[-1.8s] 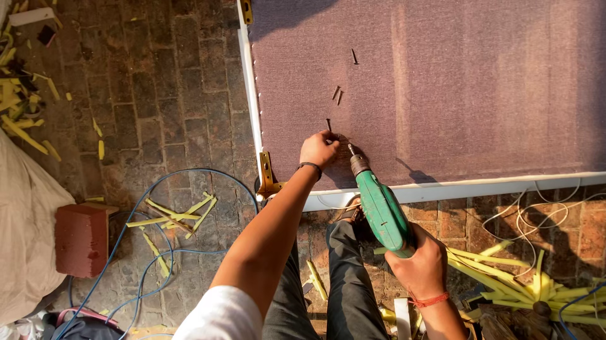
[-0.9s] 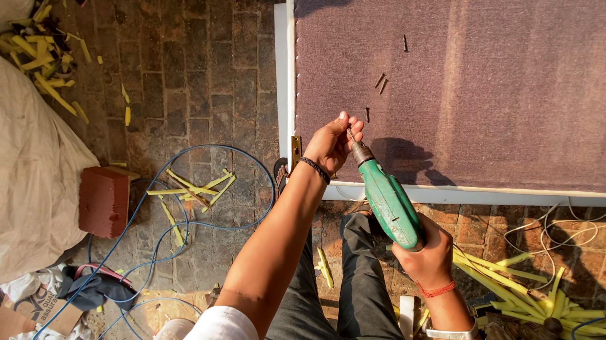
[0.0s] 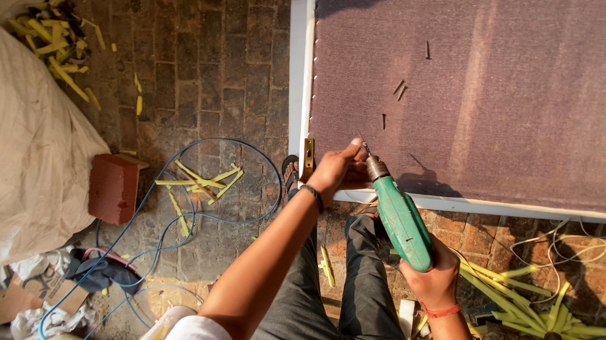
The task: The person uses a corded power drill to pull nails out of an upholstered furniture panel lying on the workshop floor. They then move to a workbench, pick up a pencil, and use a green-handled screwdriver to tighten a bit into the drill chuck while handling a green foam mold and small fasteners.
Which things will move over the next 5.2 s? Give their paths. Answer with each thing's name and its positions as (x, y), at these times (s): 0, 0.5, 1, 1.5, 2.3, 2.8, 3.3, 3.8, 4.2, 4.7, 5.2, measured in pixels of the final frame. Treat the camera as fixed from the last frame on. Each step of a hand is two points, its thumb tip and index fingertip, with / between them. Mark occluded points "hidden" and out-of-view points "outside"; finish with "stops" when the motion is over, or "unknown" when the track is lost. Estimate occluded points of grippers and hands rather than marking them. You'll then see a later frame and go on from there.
green corded power drill: (401, 219) (400, 222) (382, 242) (369, 237) (374, 220) (376, 213) (378, 217) (374, 229) (368, 234) (369, 226) (393, 260)
white drill power cord: (554, 250) (554, 250) (554, 250) (554, 250) (554, 250) (554, 250) (554, 250) (554, 250) (554, 250) (554, 250) (370, 262)
dark metal screw: (365, 145) (360, 143) (347, 185) (340, 186) hidden hidden hidden hidden hidden hidden hidden
left hand: (357, 140)/(364, 157) (315, 156)/(298, 144) (313, 154)/(304, 146) (314, 153)/(304, 146) (317, 154)/(307, 143) (322, 151)/(311, 141) (324, 154)/(312, 143) (324, 162)/(312, 154) (326, 163)/(313, 153) (324, 161)/(312, 149) (327, 161)/(306, 148)
right hand: (406, 254)/(412, 233) (405, 258)/(407, 241) (394, 277)/(401, 263) (378, 271)/(387, 262) (389, 251)/(397, 245) (397, 244)/(408, 245) (393, 252)/(409, 251) (379, 266)/(395, 274) (370, 274)/(384, 281) (370, 266)/(383, 279) (384, 291)/(385, 277)

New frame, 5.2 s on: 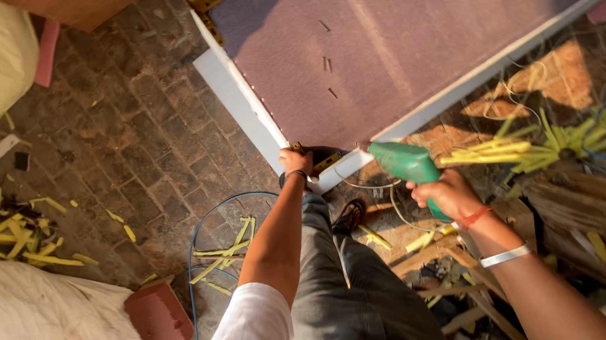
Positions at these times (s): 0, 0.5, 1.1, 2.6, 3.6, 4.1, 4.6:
green corded power drill: (407, 165) outside outside outside outside outside outside
white drill power cord: (398, 203) (394, 178) (452, 134) (440, 108) (442, 107) (456, 125) (451, 112)
left hand: (309, 145)/(287, 148) (414, 195)/(419, 175) (519, 195)/(509, 187) (491, 164)/(477, 154) (496, 155)/(482, 143) (542, 171)/(533, 158) (527, 152)/(518, 140)
right hand: (418, 189)/(412, 182) outside/(570, 157) outside outside outside outside outside

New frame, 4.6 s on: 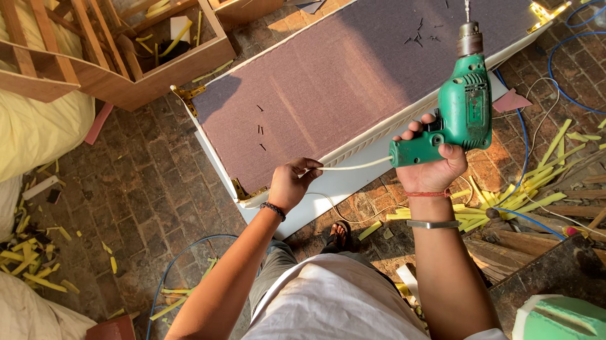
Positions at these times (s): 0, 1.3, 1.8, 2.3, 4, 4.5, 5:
green corded power drill: (462, 111) outside outside outside stops
white drill power cord: (348, 168) (385, 298) outside (428, 323) hidden hidden hidden
left hand: (320, 171)/(319, 166) (378, 280)/(388, 274) (428, 334)/(432, 334) (451, 313)/(453, 313) outside outside outside
right hand: (444, 145)/(428, 118) outside outside outside outside unknown

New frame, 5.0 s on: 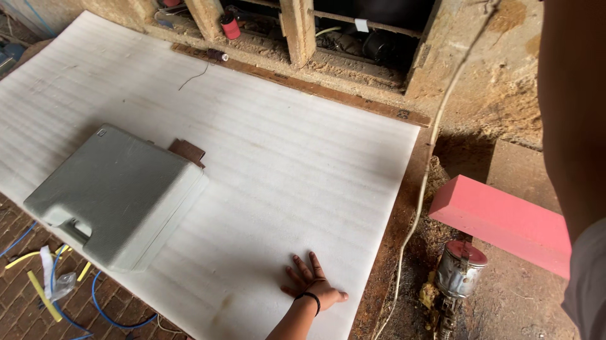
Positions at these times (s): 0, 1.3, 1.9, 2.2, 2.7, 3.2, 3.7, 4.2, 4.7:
left hand: (347, 296)/(307, 252) (328, 299)/(313, 271) outside outside outside outside outside outside outside

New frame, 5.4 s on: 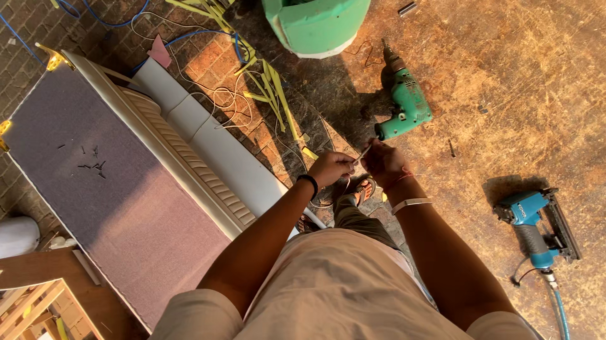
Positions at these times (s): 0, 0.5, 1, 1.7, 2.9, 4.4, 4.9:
white drill power cord: (359, 159) (350, 161) (343, 162) (336, 139) (282, 217) (253, 238) (247, 244)
left hand: (353, 166)/(356, 167) (339, 170)/(340, 166) (332, 172)/(332, 168) (324, 148)/(325, 145) (270, 231)/(268, 225) (194, 251)/(197, 242) (182, 251)/(184, 243)
right hand: (376, 140)/(371, 141) (373, 139)/(370, 140) (361, 138)/(359, 141) (348, 120)/(345, 122) (272, 172)/(272, 178) (191, 236)/(194, 241) (171, 248)/(174, 251)

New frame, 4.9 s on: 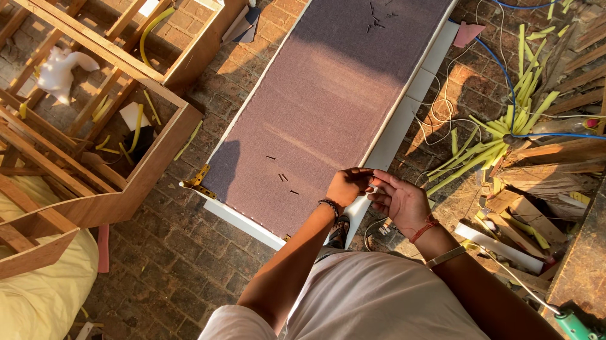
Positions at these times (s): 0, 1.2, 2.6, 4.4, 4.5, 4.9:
white drill power cord: (371, 227) (447, 106) stops
left hand: (369, 177)/(372, 174) (420, 112)/(416, 116) (393, 117)/(392, 120) (384, 131)/(390, 131) (387, 135)/(393, 134) (411, 125)/(414, 124)
right hand: (394, 179)/(376, 174) (454, 105)/(429, 106) (411, 115)/(398, 112) unknown

